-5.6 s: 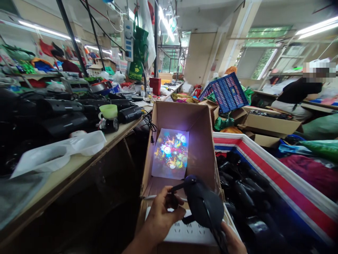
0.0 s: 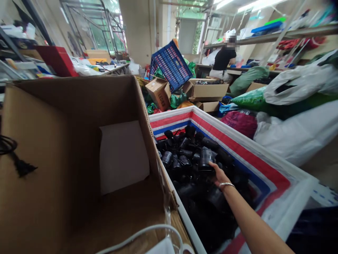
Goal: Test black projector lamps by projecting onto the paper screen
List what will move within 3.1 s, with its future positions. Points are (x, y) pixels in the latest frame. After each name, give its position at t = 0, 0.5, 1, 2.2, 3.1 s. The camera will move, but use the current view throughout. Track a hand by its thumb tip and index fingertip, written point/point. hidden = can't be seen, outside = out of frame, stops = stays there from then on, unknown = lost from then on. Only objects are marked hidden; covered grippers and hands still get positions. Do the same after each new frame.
black projector lamp: (206, 161) (263, 234) hidden hidden hidden
right hand: (209, 163)/(206, 167) (265, 230)/(239, 217) unknown

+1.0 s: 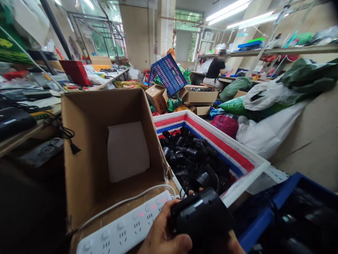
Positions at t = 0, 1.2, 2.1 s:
black projector lamp: (202, 220) outside (50, 229)
left hand: (186, 242)/(184, 203) outside outside/(28, 240)

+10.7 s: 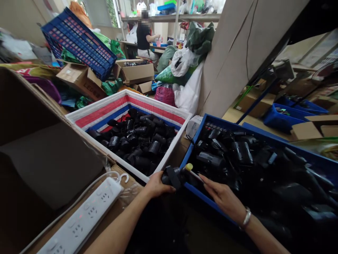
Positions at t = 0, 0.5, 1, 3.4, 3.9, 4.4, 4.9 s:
black projector lamp: hidden hidden hidden hidden (135, 158) (135, 129) (95, 201)
small yellow-tipped mallet: (194, 173) (205, 174) (199, 180) (181, 184) hidden hidden hidden
left hand: (173, 190)/(169, 179) (175, 192)/(170, 180) (166, 181)/(169, 185) (102, 214)/(99, 197) unknown
right hand: (206, 185)/(199, 174) (213, 190)/(208, 179) (209, 187)/(205, 184) unknown

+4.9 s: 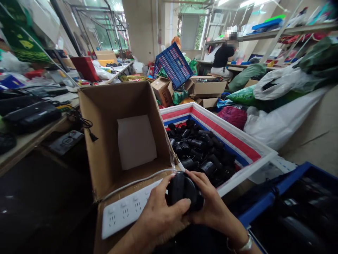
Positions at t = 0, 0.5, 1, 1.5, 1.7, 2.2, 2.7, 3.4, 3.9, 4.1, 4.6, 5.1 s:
black projector lamp: (185, 193) (184, 209) (185, 214) (182, 205) (183, 205) (186, 203) (183, 201) (166, 198) (163, 181) (130, 168) (116, 173) (115, 176)
left hand: (187, 202)/(182, 177) (184, 229)/(181, 190) (179, 231)/(188, 222) (170, 222)/(178, 207) (172, 222)/(180, 213) (179, 226)/(186, 211) (171, 212)/(178, 197) (155, 196)/(157, 188) (133, 185)/(132, 177) (102, 186)/(101, 177) (89, 195)/(92, 187) (87, 199)/(92, 190)
right hand: (185, 218)/(187, 171) (185, 228)/(188, 189) (186, 219)/(190, 194) (183, 225)/(190, 196) (184, 222)/(193, 194) (186, 224)/(195, 200) (180, 216)/(192, 195) (215, 193)/(216, 178) (198, 179)/(201, 183) (194, 176)/(195, 179) (166, 183)/(169, 184) (166, 180)/(172, 184)

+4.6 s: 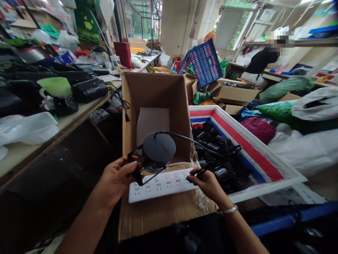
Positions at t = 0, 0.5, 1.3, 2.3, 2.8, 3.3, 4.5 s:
black projector lamp: (157, 152) (157, 154) (157, 159) (165, 170) (171, 174) (171, 170) (177, 172)
left hand: (140, 163)/(136, 158) (138, 165)/(135, 160) (138, 160)/(138, 152) (147, 164)/(144, 158) (151, 173)/(148, 164) (160, 179)/(158, 168) (165, 181)/(163, 171)

